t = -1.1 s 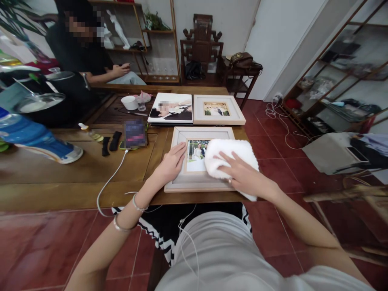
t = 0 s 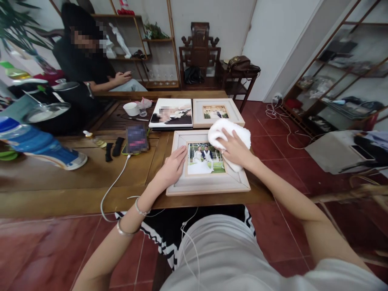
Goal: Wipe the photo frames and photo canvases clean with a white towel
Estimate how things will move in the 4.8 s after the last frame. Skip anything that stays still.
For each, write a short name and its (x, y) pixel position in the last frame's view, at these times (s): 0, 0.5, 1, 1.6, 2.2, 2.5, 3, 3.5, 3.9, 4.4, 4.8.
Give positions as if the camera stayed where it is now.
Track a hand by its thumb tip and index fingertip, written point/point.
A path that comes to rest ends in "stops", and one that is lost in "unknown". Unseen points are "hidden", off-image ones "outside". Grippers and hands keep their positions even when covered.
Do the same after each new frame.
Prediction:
white towel: (229, 139) (237, 173) (228, 138) (232, 175) (223, 142) (227, 173) (221, 143) (215, 178) (218, 144) (211, 160) (202, 157)
left hand: (185, 160)/(190, 150) (185, 159)/(190, 150) (185, 159)/(190, 150) (185, 159)/(189, 150) (185, 159)/(189, 150) (185, 159)/(189, 150) (185, 159)/(190, 150) (185, 159)/(190, 150) (185, 159)/(190, 150) (185, 157)/(188, 146) (182, 156)/(186, 143)
right hand: (221, 149)/(213, 141) (236, 188)/(221, 187) (222, 149)/(214, 142) (233, 195)/(216, 194) (219, 157)/(205, 151) (224, 190)/(210, 190) (217, 157)/(203, 149) (224, 193)/(204, 200) (218, 160)/(202, 156) (212, 171)/(193, 173) (200, 174)/(187, 173)

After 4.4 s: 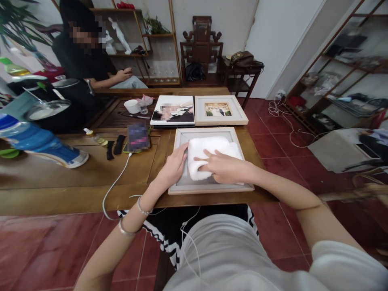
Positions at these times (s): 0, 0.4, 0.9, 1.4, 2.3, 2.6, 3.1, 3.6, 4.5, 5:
white towel: (213, 158) (204, 155) (243, 159) (200, 128) (253, 163) (244, 157) (228, 136) (234, 166) (234, 177) (223, 127)
right hand: (214, 170)/(195, 172) (202, 173)/(189, 172) (253, 176)/(238, 185) (207, 140)/(189, 138) (254, 176)/(237, 180) (248, 171)/(227, 168) (228, 151)/(213, 146) (242, 185)/(217, 179) (240, 195)/(217, 192) (218, 142)/(208, 134)

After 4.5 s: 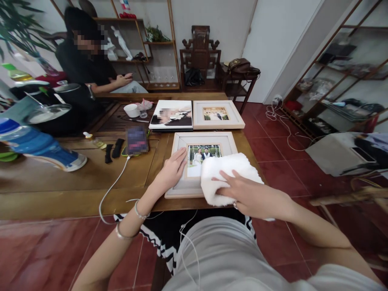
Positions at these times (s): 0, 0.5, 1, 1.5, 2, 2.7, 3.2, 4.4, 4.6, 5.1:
white towel: (230, 179) (220, 130) (223, 181) (217, 135) (219, 184) (200, 154) (243, 167) (234, 135) (239, 142) (246, 174)
left hand: (186, 161)/(190, 152) (186, 161)/(188, 152) (186, 161)/(188, 152) (186, 161)/(188, 152) (186, 161)/(189, 152) (180, 155)/(183, 143) (186, 160)/(190, 155) stops
right hand: (237, 198)/(214, 196) (216, 146)/(205, 138) (225, 202)/(205, 199) (211, 151)/(200, 145) (221, 204)/(202, 203) (194, 173)/(184, 170) (240, 184)/(225, 187) (234, 144)/(220, 146) (240, 153)/(227, 156) (250, 191)/(231, 191)

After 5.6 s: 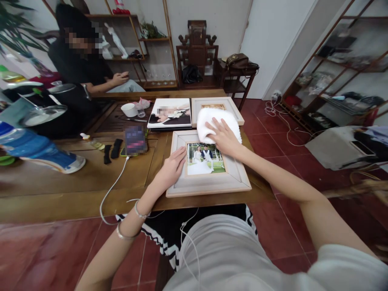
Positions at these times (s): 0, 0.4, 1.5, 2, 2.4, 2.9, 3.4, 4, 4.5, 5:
white towel: (218, 126) (228, 160) (227, 164) (222, 143) (220, 145) (223, 153) (217, 130) (223, 167) (220, 131) (222, 182)
right hand: (218, 141)/(206, 136) (228, 177)/(212, 172) (223, 183)/(208, 178) (216, 157)/(204, 150) (216, 161)/(202, 154) (224, 158)/(226, 156) (217, 144)/(203, 142) (230, 185)/(208, 183) (219, 146)/(206, 141) (228, 199)/(206, 201)

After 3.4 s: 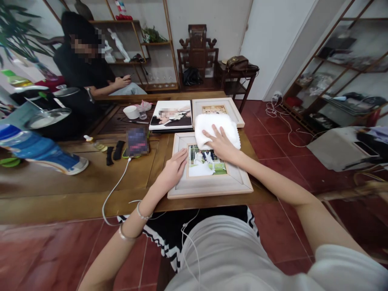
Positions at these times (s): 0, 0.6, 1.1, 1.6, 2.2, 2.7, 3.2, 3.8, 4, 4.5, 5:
white towel: (217, 132) (224, 169) (221, 132) (223, 183) (218, 134) (215, 183) (213, 134) (217, 172) (216, 145) (207, 158) (233, 155)
right hand: (218, 146)/(204, 143) (230, 186)/(209, 184) (219, 148)/(206, 142) (229, 201)/(207, 203) (215, 149)/(202, 144) (221, 204)/(199, 201) (208, 151)/(196, 145) (216, 192)/(199, 188) (210, 163)/(198, 153) (205, 176)/(189, 177) (229, 172)/(215, 167)

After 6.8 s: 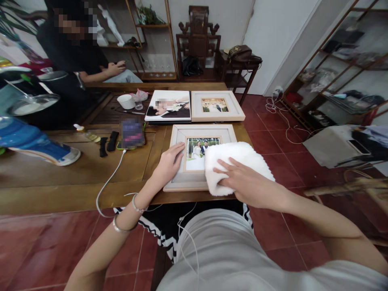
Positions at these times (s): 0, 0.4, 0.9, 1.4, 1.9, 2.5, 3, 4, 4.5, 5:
white towel: (237, 167) (212, 165) (229, 133) (201, 142) (236, 162) (224, 126) (235, 174) (231, 178) (224, 125) (232, 174)
left hand: (184, 153)/(188, 147) (182, 153)/(188, 147) (185, 153)/(189, 145) (182, 152)/(183, 135) (188, 155)/(188, 144) (187, 155)/(188, 146) stops
right hand: (236, 186)/(220, 186) (207, 184)/(196, 182) (230, 147)/(213, 141) (194, 160)/(184, 159) (234, 179)/(223, 183) (227, 138)/(213, 134) (239, 194)/(220, 192) (236, 198)/(219, 196) (218, 143)/(208, 133) (236, 191)/(219, 192)

